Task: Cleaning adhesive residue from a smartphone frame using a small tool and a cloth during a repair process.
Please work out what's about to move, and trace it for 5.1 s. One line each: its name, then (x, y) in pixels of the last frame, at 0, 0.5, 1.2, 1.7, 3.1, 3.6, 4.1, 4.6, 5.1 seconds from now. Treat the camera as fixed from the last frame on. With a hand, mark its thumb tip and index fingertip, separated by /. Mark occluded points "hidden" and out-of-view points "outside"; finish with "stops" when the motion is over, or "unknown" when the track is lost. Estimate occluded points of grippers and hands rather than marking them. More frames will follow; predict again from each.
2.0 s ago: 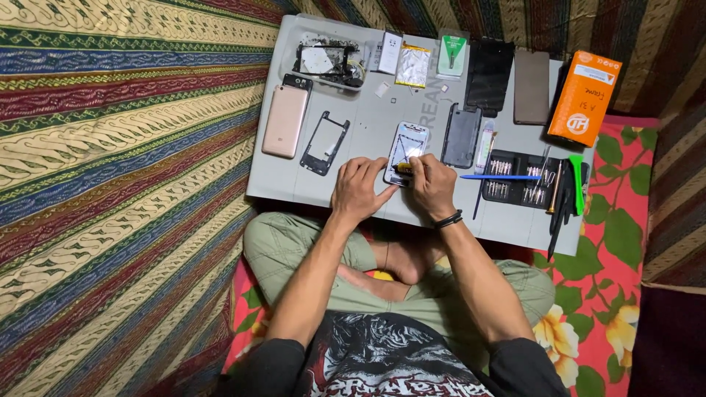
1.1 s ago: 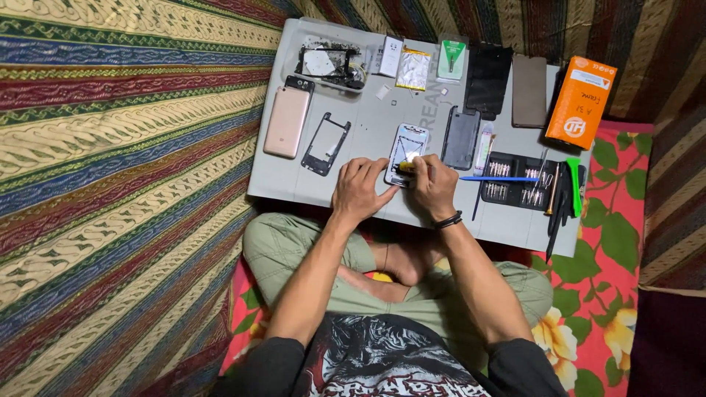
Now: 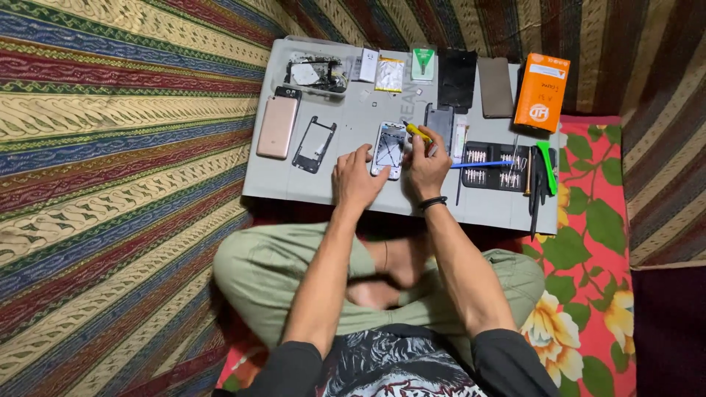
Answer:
small yellow tube-shaped tool: (421, 135) (432, 134) (426, 138) (426, 143) (425, 145) (424, 146) (423, 148) stops
left hand: (389, 170)/(371, 148) (379, 170)/(365, 136) (372, 170)/(363, 131) (385, 172)/(370, 133) stops
right hand: (413, 136)/(416, 128) (427, 131)/(429, 129) (424, 135)/(420, 136) (426, 134)/(423, 141) (431, 134)/(419, 143) (429, 134)/(419, 144) (429, 137)/(420, 147) stops

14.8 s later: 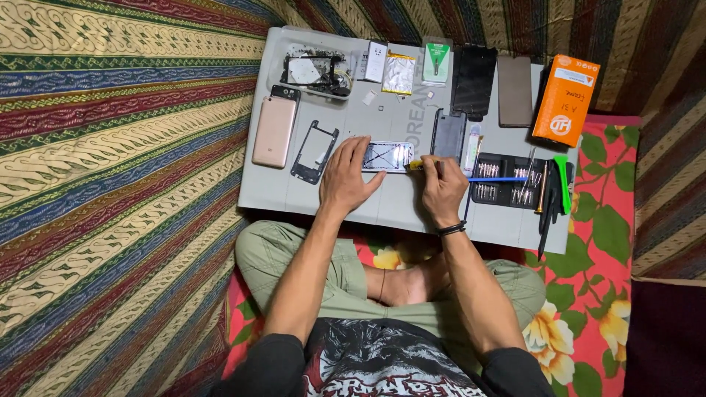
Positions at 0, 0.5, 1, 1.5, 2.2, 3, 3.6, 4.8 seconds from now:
small yellow tube-shaped tool: (424, 164) (424, 164) (423, 165) (423, 167) (423, 166) (421, 166) (420, 166) (422, 144)
right hand: (426, 157)/(422, 159) (427, 156)/(422, 159) (426, 158)/(422, 161) (426, 158)/(423, 162) (425, 159)/(421, 163) (422, 160)/(419, 162) (421, 159)/(417, 162) (425, 138)/(421, 139)

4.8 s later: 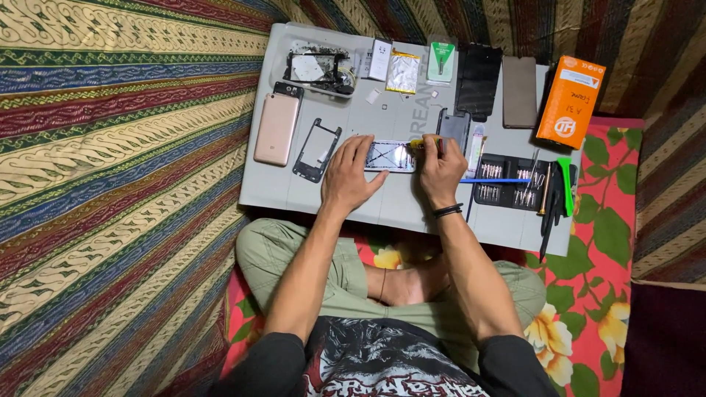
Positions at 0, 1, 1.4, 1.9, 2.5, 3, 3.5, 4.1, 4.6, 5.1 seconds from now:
small yellow tube-shaped tool: (425, 143) (425, 143) (425, 143) (426, 144) (427, 145) (432, 144) (442, 132) (434, 150) (425, 150) (421, 150)
right hand: (428, 137)/(424, 138) (429, 137)/(424, 138) (429, 137)/(424, 138) (429, 138)/(425, 139) (430, 138)/(425, 140) (435, 137)/(429, 138) (450, 124)/(441, 126) (437, 140)/(433, 145) (424, 141)/(419, 147) (424, 138)/(417, 148)

